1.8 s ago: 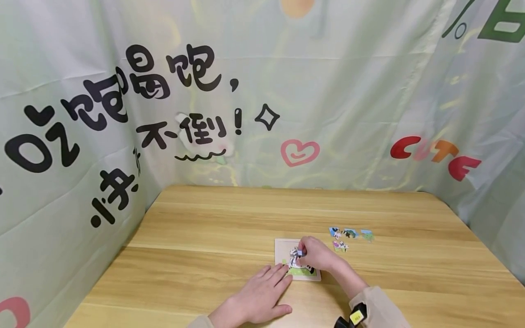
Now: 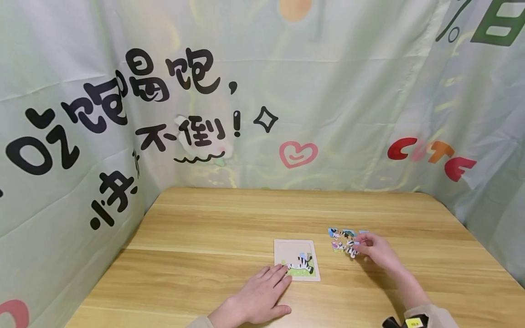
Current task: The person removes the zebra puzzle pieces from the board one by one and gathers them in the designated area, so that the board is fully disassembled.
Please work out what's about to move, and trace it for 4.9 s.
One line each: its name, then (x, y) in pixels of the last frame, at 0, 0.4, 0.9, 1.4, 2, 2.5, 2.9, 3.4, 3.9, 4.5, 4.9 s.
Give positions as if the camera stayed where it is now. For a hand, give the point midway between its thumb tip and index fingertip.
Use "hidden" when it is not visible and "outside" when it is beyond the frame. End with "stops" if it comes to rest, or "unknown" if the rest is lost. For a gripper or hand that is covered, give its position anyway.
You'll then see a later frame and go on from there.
right hand: (359, 248) (364, 248) (362, 247) (359, 245) (324, 247) (312, 258) (313, 263) (314, 261) (314, 262) (312, 262) (313, 257)

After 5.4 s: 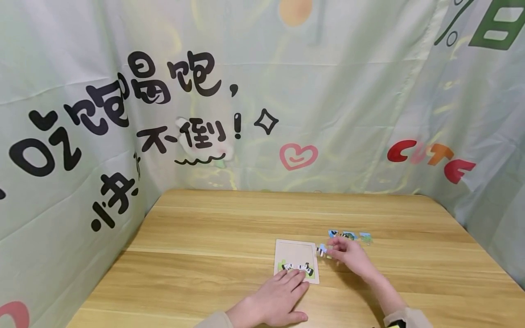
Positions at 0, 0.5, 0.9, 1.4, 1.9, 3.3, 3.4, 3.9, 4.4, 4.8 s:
zebra rump and sky puzzle piece: (323, 251) (366, 247) (371, 251) stops
right hand: (332, 251) (373, 246) (383, 249) (382, 251) (381, 249) (300, 268) (299, 269) (297, 270) (298, 268) (300, 264)

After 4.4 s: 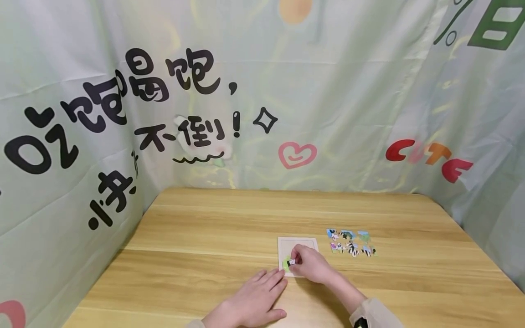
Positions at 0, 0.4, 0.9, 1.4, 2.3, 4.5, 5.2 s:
green corner puzzle piece with hoof: (289, 263) (290, 263) (304, 255) (338, 257) (342, 264) stops
right hand: (296, 267) (298, 263) (312, 256) (346, 257) (348, 264) (309, 269) (310, 269)

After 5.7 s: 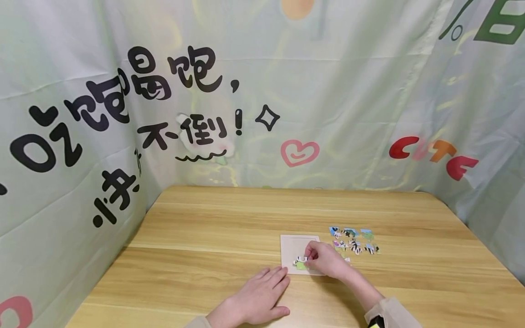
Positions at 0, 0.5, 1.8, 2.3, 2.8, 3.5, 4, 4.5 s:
zebra belly and grass puzzle piece: (301, 263) (307, 258) (363, 262) stops
right hand: (311, 263) (318, 257) (374, 263) (370, 262) (366, 260) (324, 262) stops

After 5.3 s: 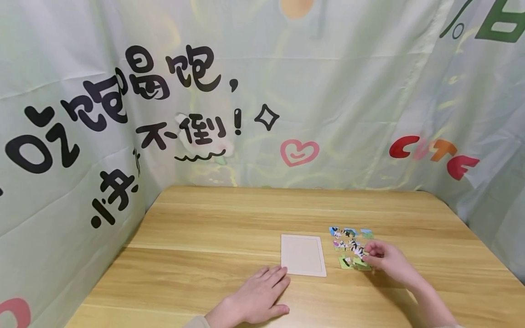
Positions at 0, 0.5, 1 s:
zebra hind leg corner puzzle piece: (362, 254) (385, 267) hidden
right hand: (368, 259) (393, 267) unknown

